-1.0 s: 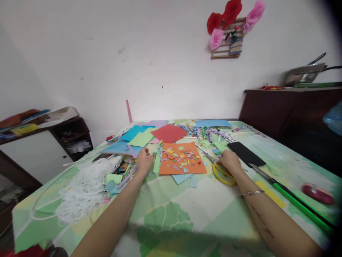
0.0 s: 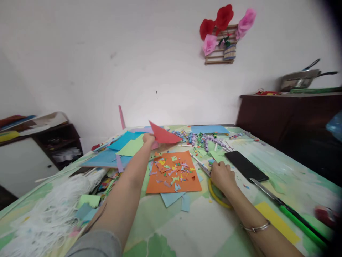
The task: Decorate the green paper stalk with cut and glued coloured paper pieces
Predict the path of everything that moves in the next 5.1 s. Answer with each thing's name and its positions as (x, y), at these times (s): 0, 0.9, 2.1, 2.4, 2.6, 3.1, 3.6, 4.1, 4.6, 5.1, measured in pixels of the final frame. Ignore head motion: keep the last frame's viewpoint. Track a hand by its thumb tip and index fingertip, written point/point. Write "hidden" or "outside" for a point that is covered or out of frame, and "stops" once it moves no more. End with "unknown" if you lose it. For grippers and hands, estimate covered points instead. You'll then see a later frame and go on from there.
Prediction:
red paper sheet: (162, 135) (184, 202) (180, 223) (180, 223) (180, 223) (180, 213) (179, 208) (179, 202) stops
green utility knife: (293, 216) (293, 216) (293, 217) (334, 228) outside outside outside outside (228, 253) (226, 256)
left hand: (157, 129)/(154, 128) (161, 210)/(158, 204) outside outside outside outside/(174, 255) (173, 246)/(173, 248) (175, 244)/(173, 239) (168, 235)/(175, 235) (162, 232)/(176, 236)
right hand: (216, 169)/(214, 168) (186, 249)/(182, 236) (317, 243)/(317, 227) outside/(321, 246) outside outside outside outside outside/(225, 244) outside/(216, 250)

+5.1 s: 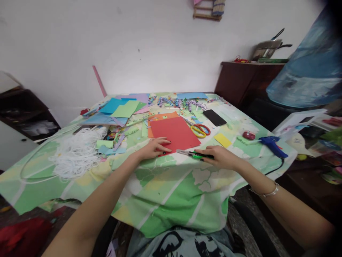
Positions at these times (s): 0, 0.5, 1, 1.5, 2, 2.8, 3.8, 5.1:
green utility knife: (198, 155) (197, 155) (195, 155) (195, 155) (195, 156) (193, 156) (190, 156) (188, 156)
right hand: (203, 159)/(194, 151) (201, 157)/(193, 150) (200, 157)/(191, 150) (199, 157)/(191, 151) (199, 158)/(191, 152) (196, 158)/(189, 151) (193, 158)/(186, 153) (192, 158)/(185, 154)

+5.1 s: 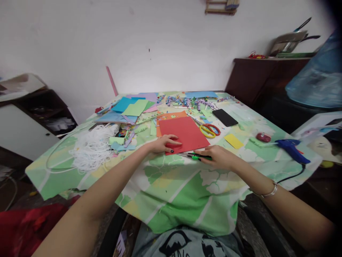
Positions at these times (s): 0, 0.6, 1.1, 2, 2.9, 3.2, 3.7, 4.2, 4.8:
green utility knife: (197, 156) (195, 157) (194, 158) (192, 160) (189, 162) (187, 162) (186, 163) (214, 150) (231, 131)
left hand: (173, 151)/(181, 145) (172, 151)/(181, 145) (172, 151)/(181, 145) (172, 151)/(182, 145) (172, 151)/(182, 144) (172, 151)/(182, 144) (173, 151)/(182, 144) (172, 149)/(178, 145) (176, 153)/(177, 153)
right hand: (201, 158)/(194, 154) (199, 158)/(191, 154) (197, 159)/(190, 155) (195, 161)/(188, 154) (194, 164)/(188, 157) (192, 164)/(188, 157) (191, 166)/(186, 158) (221, 156)/(215, 146) (230, 134)/(231, 132)

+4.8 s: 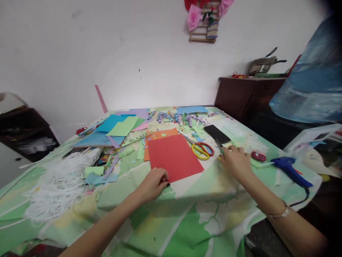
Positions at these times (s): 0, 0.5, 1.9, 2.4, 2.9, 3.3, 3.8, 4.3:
red paper sheet: (173, 157) (173, 157) (200, 128) (206, 129) (212, 129) (216, 129) (213, 132) (207, 135)
green utility knife: (224, 154) (232, 162) stops
decorated green paper stalk: (138, 140) (138, 140) (151, 134) (153, 136) (155, 134) (151, 138) stops
small red paper strip: hidden hidden hidden hidden hidden hidden (184, 131) (163, 131)
left hand: (166, 183)/(167, 182) (164, 184)/(169, 185) (154, 140)/(148, 133) (152, 144)/(148, 138) (159, 138)/(160, 137) (191, 137)/(192, 137) (182, 133)/(182, 135) (163, 135)/(163, 136)
right hand: (223, 155)/(224, 152) (184, 148)/(189, 143) (215, 123)/(214, 124) unknown

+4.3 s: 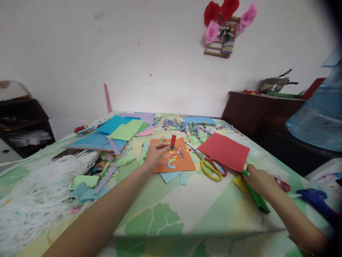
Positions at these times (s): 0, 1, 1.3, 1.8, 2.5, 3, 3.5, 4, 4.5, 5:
small red paper strip: (173, 141) (185, 157) (189, 159) (185, 153) stops
left hand: (173, 146)/(172, 147) (184, 159)/(181, 155) (187, 160)/(183, 157) (183, 155)/(178, 153) (185, 159)/(180, 156) (183, 159)/(178, 155) (183, 159)/(178, 155) (183, 159)/(178, 155) (183, 158)/(177, 154) (184, 159)/(180, 157)
right hand: (244, 173)/(245, 170) (186, 159)/(185, 158) (187, 161)/(186, 159) (185, 158)/(183, 156) (185, 159)/(184, 157) (185, 159)/(184, 158) (185, 160)/(184, 158) (185, 159)/(184, 158) stops

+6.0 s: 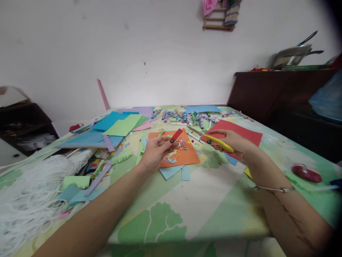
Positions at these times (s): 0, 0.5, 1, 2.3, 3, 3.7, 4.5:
scissors with yellow and red handles: (213, 141) (200, 152) (198, 156) (196, 156) (196, 156) (197, 151) (197, 152)
small red paper strip: (176, 135) (171, 129) (174, 129) (175, 130) (174, 130) (178, 165) (178, 165)
left hand: (175, 140)/(172, 140) (168, 134)/(167, 135) (169, 135)/(171, 134) (169, 136)/(170, 137) (170, 136)/(170, 136) (165, 139)/(161, 145) (171, 137)/(166, 145)
right hand: (210, 144)/(208, 134) (192, 159)/(192, 153) (189, 166)/(187, 156) (186, 168)/(188, 161) (187, 167)/(189, 162) (186, 158)/(186, 149) (185, 155)/(186, 148)

